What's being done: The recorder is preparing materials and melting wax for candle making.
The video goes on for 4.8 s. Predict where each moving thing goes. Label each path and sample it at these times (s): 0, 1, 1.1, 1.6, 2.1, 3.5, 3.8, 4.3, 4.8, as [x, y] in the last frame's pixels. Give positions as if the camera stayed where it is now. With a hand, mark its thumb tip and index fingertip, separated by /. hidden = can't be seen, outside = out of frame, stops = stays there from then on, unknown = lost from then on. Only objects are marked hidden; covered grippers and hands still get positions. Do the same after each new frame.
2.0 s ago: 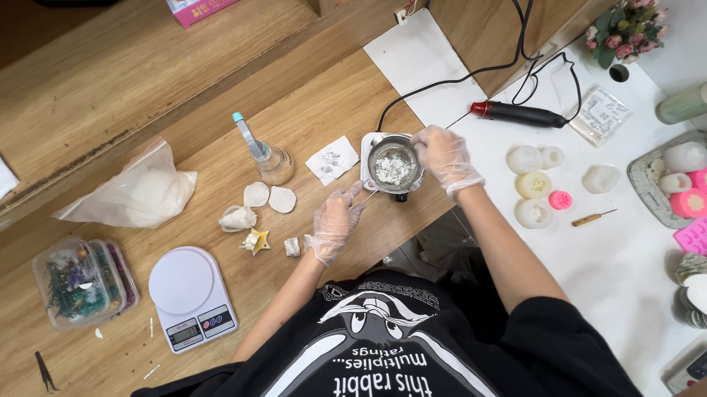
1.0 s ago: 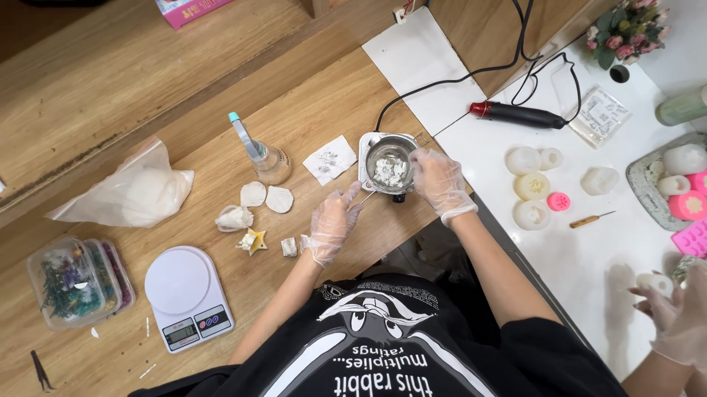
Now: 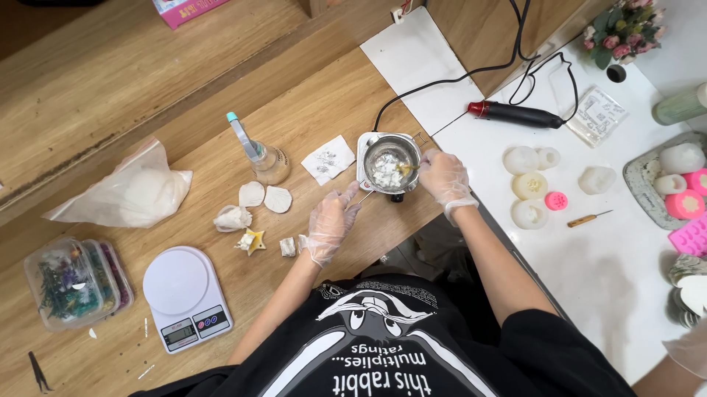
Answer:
gold metal spoon: [414, 167] [397, 165] [398, 163] [400, 165] [396, 170] [404, 163] [413, 177] [402, 168] [396, 161]
right hand: [427, 162]/[424, 164] [405, 167]/[404, 170] [407, 164]/[404, 165] [410, 169]/[408, 170] [404, 170]/[405, 171] [416, 164]/[413, 163] [428, 167]/[425, 169] [416, 168]/[413, 171] [407, 164]/[403, 163]

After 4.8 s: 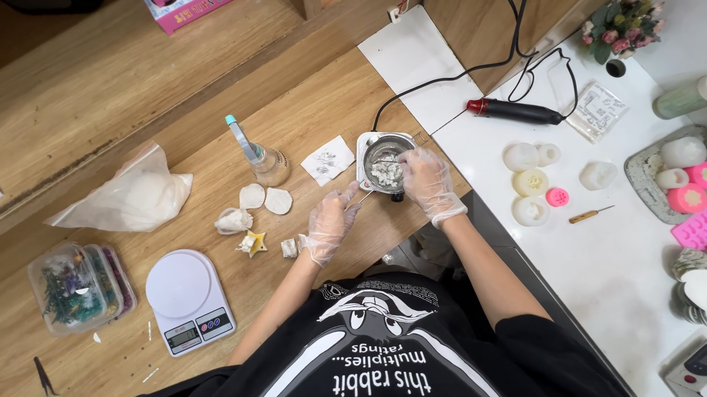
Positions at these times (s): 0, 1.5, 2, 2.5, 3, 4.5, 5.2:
gold metal spoon: [393, 161] [404, 156] [407, 176] [400, 167] [403, 165] [395, 178] [396, 165]
left hand: [358, 207]/[356, 183] [358, 207]/[356, 182] [358, 208]/[357, 183] [359, 208]/[358, 183] [359, 209]/[357, 184] [358, 209]/[357, 183] [299, 235]/[291, 229]
right hand: [404, 164]/[401, 163] [416, 160]/[415, 160] [413, 177]/[409, 178] [414, 164]/[410, 165] [416, 168]/[412, 167] [411, 189]/[416, 194] [402, 170]/[397, 157]

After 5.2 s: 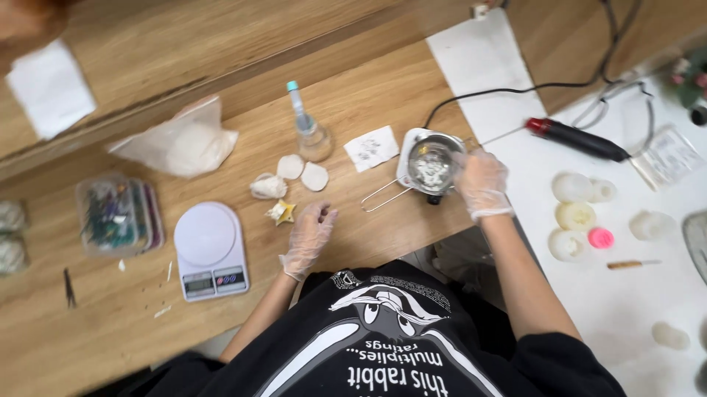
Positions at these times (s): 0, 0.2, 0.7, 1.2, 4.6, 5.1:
gold metal spoon: [445, 165] [447, 161] [452, 187] stops
left hand: [336, 211]/[328, 204] [306, 224]/[303, 223] [298, 237]/[296, 236] [271, 241]/[272, 242] [409, 165]/[408, 166] [254, 195]/[247, 165]
right hand: [454, 171]/[451, 157] [456, 170]/[451, 164] [484, 141]/[487, 127] unknown

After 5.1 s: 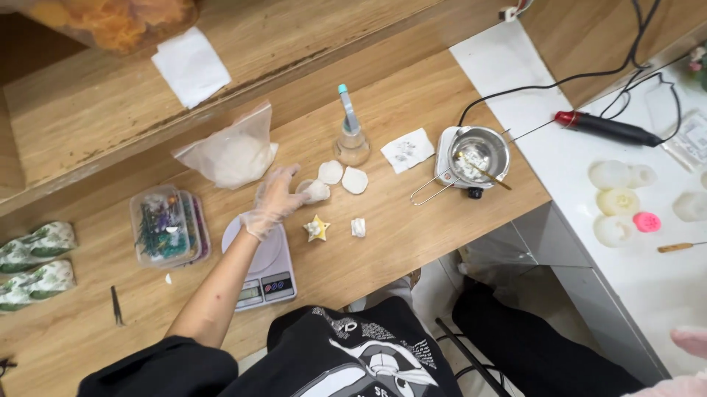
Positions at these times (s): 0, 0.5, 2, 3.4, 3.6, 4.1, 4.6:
white wax flower bud: [314, 191] [312, 186] [244, 283] [278, 289] [285, 288] [221, 254] [229, 261]
left hand: [311, 192]/[299, 165] [314, 195]/[308, 176] [224, 306]/[270, 274] [320, 297]/[291, 260] [325, 298]/[298, 259] [238, 261]/[238, 235] [243, 267]/[231, 249]

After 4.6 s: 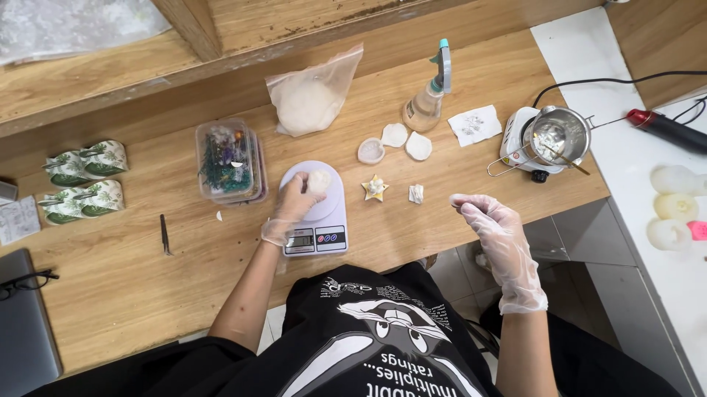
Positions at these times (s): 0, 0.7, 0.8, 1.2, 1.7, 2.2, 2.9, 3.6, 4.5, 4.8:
gold metal spoon: [566, 159] [566, 159] [566, 159] [566, 159] [566, 159] [566, 159] [566, 159] [566, 159] [575, 129] [587, 123]
white wax flower bud: [317, 182] [236, 229] [232, 233] [285, 181] [359, 159] [365, 142] [377, 133] stops
left hand: [323, 194]/[311, 176] [243, 238]/[234, 221] [236, 244]/[228, 229] [298, 201]/[295, 186] [373, 167]/[365, 153] [386, 147]/[373, 132] [391, 139]/[378, 123] [363, 182]/[354, 173] [510, 147]/[501, 142] [556, 144]/[546, 109]
right hand: [465, 206]/[455, 202] [301, 191]/[305, 189] [303, 184]/[308, 185] [322, 172]/[325, 175] [548, 207]/[544, 207] [615, 119]/[603, 105] [587, 141]/[582, 135] [462, 156]/[459, 147] [618, 130]/[615, 128] [627, 116]/[618, 113]

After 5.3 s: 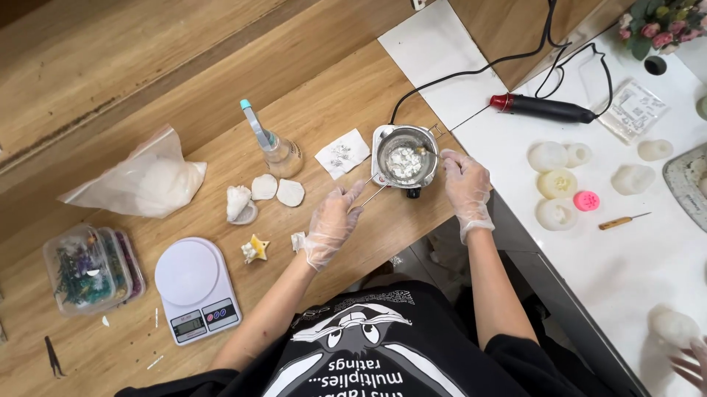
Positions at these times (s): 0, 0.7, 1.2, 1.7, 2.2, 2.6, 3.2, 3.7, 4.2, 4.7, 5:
gold metal spoon: [435, 154] [421, 168] [427, 170] [427, 168] [423, 175] [426, 172] [417, 167] [428, 166] [424, 172] [438, 162] [432, 159]
round white wax petal: [291, 193] [291, 193] [288, 202] [319, 216] [329, 196] [314, 186] [325, 192] [326, 199] [351, 183] [380, 155] [398, 154]
left hand: [359, 210]/[361, 183] [299, 198]/[295, 183] [282, 201]/[280, 186] [309, 217]/[308, 206] [326, 210]/[325, 191] [307, 193]/[312, 178] [315, 192]/[323, 180] [316, 191]/[324, 187] [342, 174]/[350, 173] [373, 156]/[386, 149] [393, 151]/[403, 147]
right hand: [444, 163]/[439, 158] [439, 171]/[432, 165] [443, 175]/[435, 169] [442, 174]/[436, 167] [435, 178]/[430, 174] [439, 173]/[433, 167] [440, 172]/[433, 168] [453, 179]/[443, 171] [441, 171]/[436, 168] [464, 170]/[457, 165] [458, 169]/[451, 161]

